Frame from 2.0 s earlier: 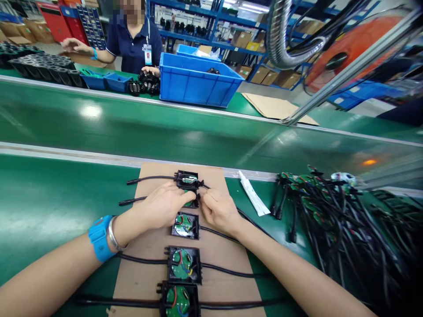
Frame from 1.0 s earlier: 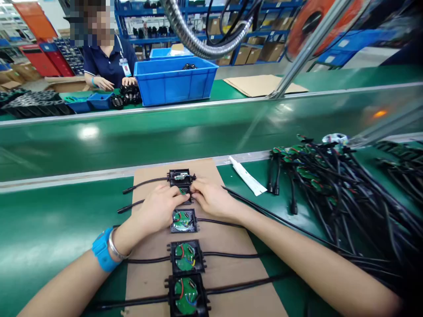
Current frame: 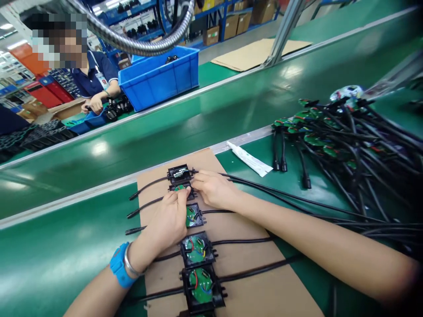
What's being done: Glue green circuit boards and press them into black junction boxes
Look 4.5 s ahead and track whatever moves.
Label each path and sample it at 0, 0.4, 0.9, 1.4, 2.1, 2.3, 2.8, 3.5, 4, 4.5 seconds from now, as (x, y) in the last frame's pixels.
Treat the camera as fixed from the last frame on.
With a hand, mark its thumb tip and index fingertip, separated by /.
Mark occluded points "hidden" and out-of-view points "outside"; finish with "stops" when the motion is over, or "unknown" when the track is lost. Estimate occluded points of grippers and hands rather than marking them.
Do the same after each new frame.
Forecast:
left hand: (178, 214)/(191, 190) (163, 182)/(162, 180) (169, 178)/(169, 181) (167, 178)/(168, 181) (164, 186)/(165, 189) (163, 186)/(166, 183) (165, 188)/(172, 178) (172, 190)/(180, 186) (173, 189)/(183, 184) (173, 189)/(185, 178)
right hand: (197, 187)/(194, 193) (200, 172)/(195, 169) (191, 169)/(192, 172) (186, 175)/(185, 177) (185, 183)/(184, 184) (185, 184)/(185, 185) (192, 181)/(180, 176) (191, 175)/(193, 179) (190, 179)/(189, 182) (187, 173)/(185, 178)

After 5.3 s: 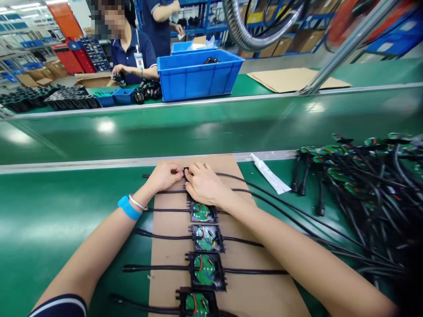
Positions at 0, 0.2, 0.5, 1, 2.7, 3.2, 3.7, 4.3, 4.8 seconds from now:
black junction box with circuit board and cables: (190, 173) (191, 174) (193, 175) (193, 175) (119, 125) (137, 123) hidden hidden hidden
black junction box with circuit board and cables: (197, 193) (196, 193) (195, 194) (197, 199) (117, 137) (141, 130) hidden hidden hidden
bunch of wired black junction boxes: (206, 239) (206, 239) (206, 239) (201, 257) (119, 153) (95, 140) stops
left hand: (181, 173)/(181, 177) (181, 180)/(183, 180) (175, 197)/(186, 193) outside/(167, 281) (92, 143)/(93, 143) (108, 144)/(104, 136) outside outside outside
right hand: (187, 182)/(186, 176) (190, 188)/(187, 182) (185, 202)/(188, 201) outside/(230, 282) (310, 137)/(316, 135) (220, 106)/(217, 97) outside outside outside

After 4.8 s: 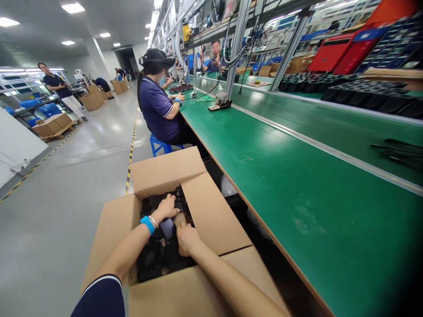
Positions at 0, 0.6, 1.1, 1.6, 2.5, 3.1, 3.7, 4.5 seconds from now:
black junction box shell: hidden (153, 183) outside hidden hidden hidden hidden hidden
left hand: (178, 207)/(176, 201) (152, 183)/(149, 181) outside unknown
right hand: (175, 239)/(176, 230) (180, 221)/(185, 225) unknown

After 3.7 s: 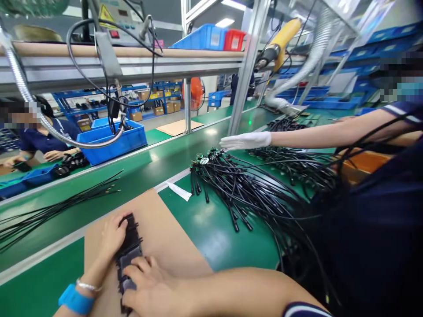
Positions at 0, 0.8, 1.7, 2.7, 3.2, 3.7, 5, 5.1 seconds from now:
black junction box shell: (130, 306) hidden outside stops
bunch of green circuit boards with cables: (213, 157) (217, 150) (184, 162) (108, 228) (55, 191) hidden outside outside
left hand: (123, 220)/(129, 214) (128, 221)/(128, 217) (199, 211)/(197, 189) unknown
right hand: outside/(127, 303) (216, 155)/(219, 150) (190, 178)/(184, 163) (183, 232)/(176, 228) (197, 238)/(195, 237) outside/(197, 290) (51, 191)/(44, 213) (59, 185)/(48, 207)

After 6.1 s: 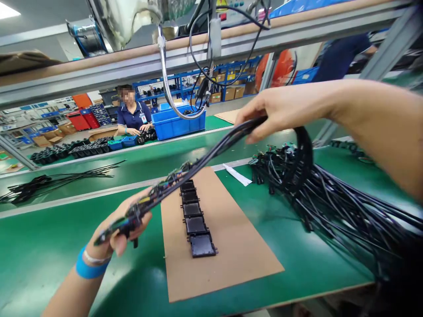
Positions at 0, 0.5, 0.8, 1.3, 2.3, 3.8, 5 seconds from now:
bunch of green circuit boards with cables: (153, 198) (200, 226) hidden hidden hidden hidden hidden
round green circuit board with cables: hidden (200, 194) (194, 176) (188, 181) (180, 181) stops
round green circuit board with cables: hidden hidden (200, 212) (200, 212) (199, 207) (185, 191) (185, 191)
round green circuit board with cables: hidden hidden (201, 229) (201, 229) (201, 229) (194, 208) (192, 208)
round green circuit board with cables: hidden hidden (202, 248) (202, 248) (202, 248) (202, 248) (196, 226)
left hand: (126, 250)/(162, 195) (193, 273)/(180, 208) (177, 205)/(180, 201) (163, 193)/(163, 193) (184, 206)/(185, 208) (179, 209)/(179, 213) (184, 228)/(186, 226)
right hand: (246, 117)/(246, 132) (203, 204)/(200, 199) (195, 187)/(197, 185) (196, 183)/(193, 185) (201, 208)/(205, 205) (206, 202)/(210, 207) (218, 223)/(218, 225)

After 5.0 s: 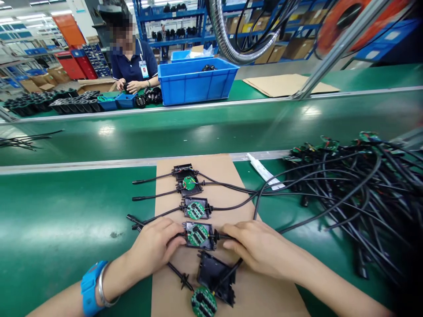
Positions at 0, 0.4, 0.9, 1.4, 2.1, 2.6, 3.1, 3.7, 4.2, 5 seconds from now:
black junction box shell: (217, 276) (217, 276) (211, 272) (198, 261) stops
round green circuit board with cables: (204, 303) (204, 303) (204, 303) (197, 265) (200, 262) (201, 267) stops
left hand: (181, 237)/(184, 234) (180, 230)/(180, 231) (195, 282)/(202, 284) (169, 281)/(174, 269) (163, 265)/(166, 268) (166, 194)/(167, 195) (161, 190)/(161, 193) (164, 175)/(165, 173) (165, 179)/(165, 180) (170, 193)/(166, 195)
right hand: (230, 239)/(228, 239) (229, 234)/(232, 243) (235, 279)/(233, 288) (229, 261)/(230, 266) (227, 258)/(231, 267) (217, 185)/(215, 186) (217, 180)/(221, 183) (205, 171)/(205, 174) (202, 169)/(202, 171) (207, 179)/(205, 184)

